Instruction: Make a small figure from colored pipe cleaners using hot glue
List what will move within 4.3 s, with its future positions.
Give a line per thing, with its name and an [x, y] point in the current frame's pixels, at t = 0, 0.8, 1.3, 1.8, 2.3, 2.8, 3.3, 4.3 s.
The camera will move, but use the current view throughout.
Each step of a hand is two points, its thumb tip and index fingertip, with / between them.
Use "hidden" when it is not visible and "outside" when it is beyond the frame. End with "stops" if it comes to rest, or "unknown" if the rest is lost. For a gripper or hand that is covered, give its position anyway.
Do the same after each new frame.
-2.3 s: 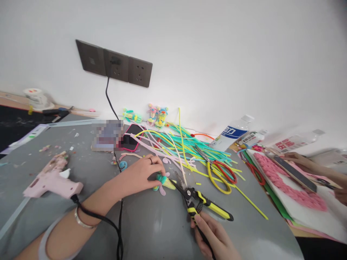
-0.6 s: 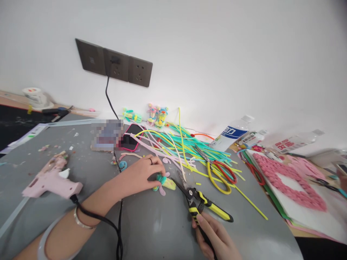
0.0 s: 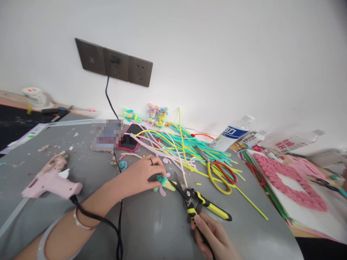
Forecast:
yellow and black wire cutters: [194, 199] [193, 200] [207, 201] [209, 198] [209, 200] [210, 193] [206, 182] [199, 179]
small pipe cleaner figure: [164, 182] [164, 183] [165, 181] [163, 182] [164, 172] [161, 167] [157, 160] [156, 154]
left hand: [159, 181]/[165, 180] [158, 181]/[165, 180] [160, 181]/[162, 175] [155, 184]/[165, 177] [155, 170]/[166, 167] [152, 168]/[163, 162] [148, 161]/[157, 154] [151, 158]/[152, 150]
right hand: [195, 212]/[192, 230] [194, 213]/[190, 230] [210, 212]/[200, 224] [210, 207]/[199, 209] [211, 210]/[199, 207] [207, 198]/[199, 196] [204, 184]/[197, 186] [223, 211]/[219, 224]

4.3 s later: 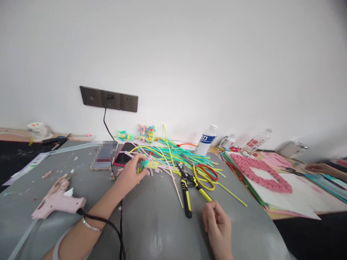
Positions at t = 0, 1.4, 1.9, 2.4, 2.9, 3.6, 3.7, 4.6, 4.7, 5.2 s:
small pipe cleaner figure: [148, 165] [154, 180] stops
bunch of teal pipe cleaners: [177, 153] [177, 153] [177, 153] [177, 153] [174, 146] [174, 147] [174, 145] [168, 123] [172, 120] [180, 118]
left hand: [144, 169]/[145, 162] [152, 181]/[154, 175] [150, 168]/[150, 173] stops
right hand: [205, 202]/[206, 217] [200, 203]/[202, 216] [184, 138]/[181, 142] [168, 152]/[164, 150] [172, 147]/[168, 147] [171, 152]/[167, 152] [171, 150]/[167, 149] [165, 126]/[162, 130] [168, 123]/[164, 125] [181, 123]/[174, 118]

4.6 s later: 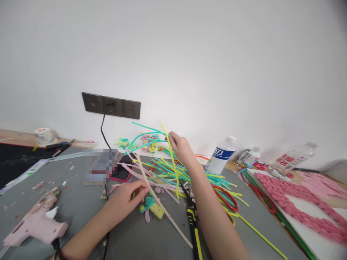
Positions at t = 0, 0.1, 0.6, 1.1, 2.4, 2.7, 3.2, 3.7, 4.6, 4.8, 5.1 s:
bunch of teal pipe cleaners: [169, 137] [174, 132] [186, 131] [180, 143] [183, 162] [183, 155] [147, 165] [141, 177] stops
left hand: [148, 189]/[147, 196] [148, 188]/[148, 195] [148, 190]/[149, 193] [147, 189]/[148, 192] [147, 188]/[148, 191] [147, 187]/[148, 190] [142, 179]/[145, 173] [137, 172]/[141, 186] [125, 167]/[130, 179] [126, 166]/[131, 179] [127, 166]/[131, 172]
right hand: [169, 136]/[165, 140] [173, 133]/[169, 135] [189, 134]/[181, 127] [181, 144]/[178, 149] [182, 168]/[181, 167] [184, 154]/[185, 159] [150, 168]/[157, 175] [146, 181]/[150, 196] [158, 184]/[167, 196] [160, 182]/[171, 193] [159, 179]/[167, 191]

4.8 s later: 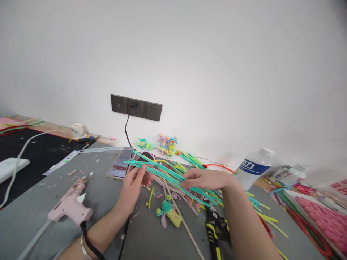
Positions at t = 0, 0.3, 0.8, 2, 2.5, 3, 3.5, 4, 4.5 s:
bunch of teal pipe cleaners: [171, 180] [171, 180] [172, 176] [163, 193] [165, 191] [164, 190] [162, 195] stops
left hand: [147, 166]/[150, 179] [148, 166]/[150, 172] [145, 164]/[149, 169] [145, 163]/[147, 166] [146, 164]/[148, 164] [144, 163]/[147, 162] [144, 163]/[145, 167] stops
right hand: [181, 187]/[192, 202] [180, 185]/[187, 198] [188, 168]/[185, 178] [185, 178]/[192, 181] [177, 197]/[187, 198] [181, 197]/[187, 201] [182, 179]/[181, 185] [170, 197]/[180, 211] [172, 177]/[177, 188]

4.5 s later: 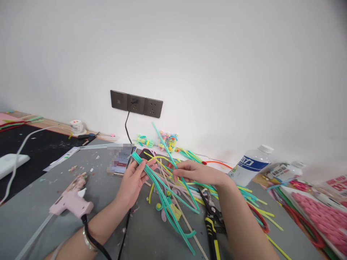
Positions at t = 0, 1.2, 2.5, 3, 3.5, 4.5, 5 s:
bunch of teal pipe cleaners: [163, 192] [164, 192] [164, 195] [166, 194] [170, 197] [162, 209] [157, 213]
left hand: [146, 160]/[147, 163] [147, 161]/[147, 157] [149, 162]/[148, 160] [147, 161]/[147, 157] [148, 161]/[152, 160] [161, 173]/[164, 189] [164, 180]/[167, 199]
right hand: [172, 172]/[177, 184] [169, 197]/[185, 215] [150, 190]/[159, 195] [151, 188]/[159, 205] [154, 196]/[166, 220] [152, 166]/[147, 164] [145, 176]/[141, 171]

